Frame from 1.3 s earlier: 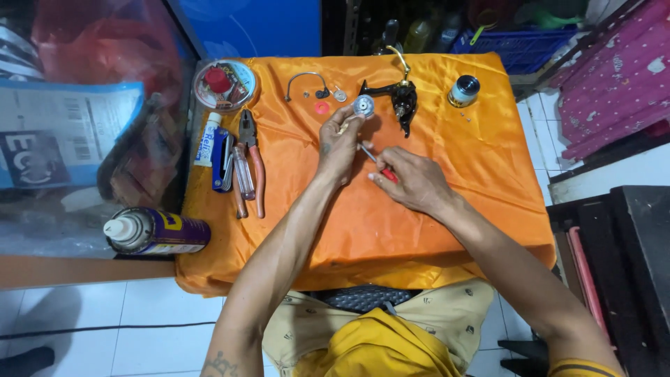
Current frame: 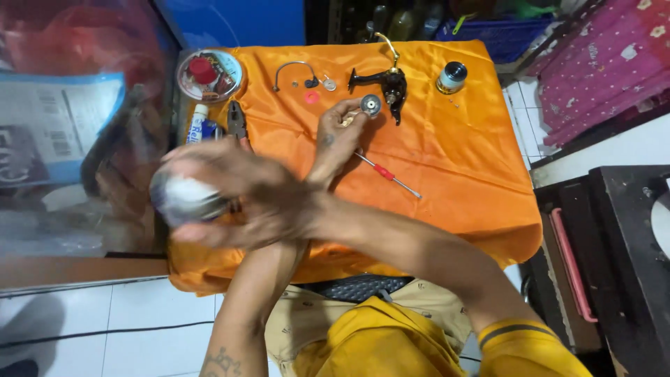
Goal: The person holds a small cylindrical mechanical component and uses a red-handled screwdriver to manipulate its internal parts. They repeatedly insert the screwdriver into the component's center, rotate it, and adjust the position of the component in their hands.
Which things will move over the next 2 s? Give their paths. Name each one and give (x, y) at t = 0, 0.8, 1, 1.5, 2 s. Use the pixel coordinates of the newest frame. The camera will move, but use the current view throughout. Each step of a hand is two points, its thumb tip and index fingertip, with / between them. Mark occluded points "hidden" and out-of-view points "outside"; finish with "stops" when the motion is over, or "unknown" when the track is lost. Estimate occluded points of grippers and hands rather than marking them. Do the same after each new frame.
blue and yellow spray can: (191, 195) (418, 137) (419, 138) (417, 138) (418, 118)
right hand: (182, 237)/(172, 171) (392, 135)/(383, 92) (392, 138)/(382, 98) (390, 137)/(381, 97) (391, 111)/(389, 69)

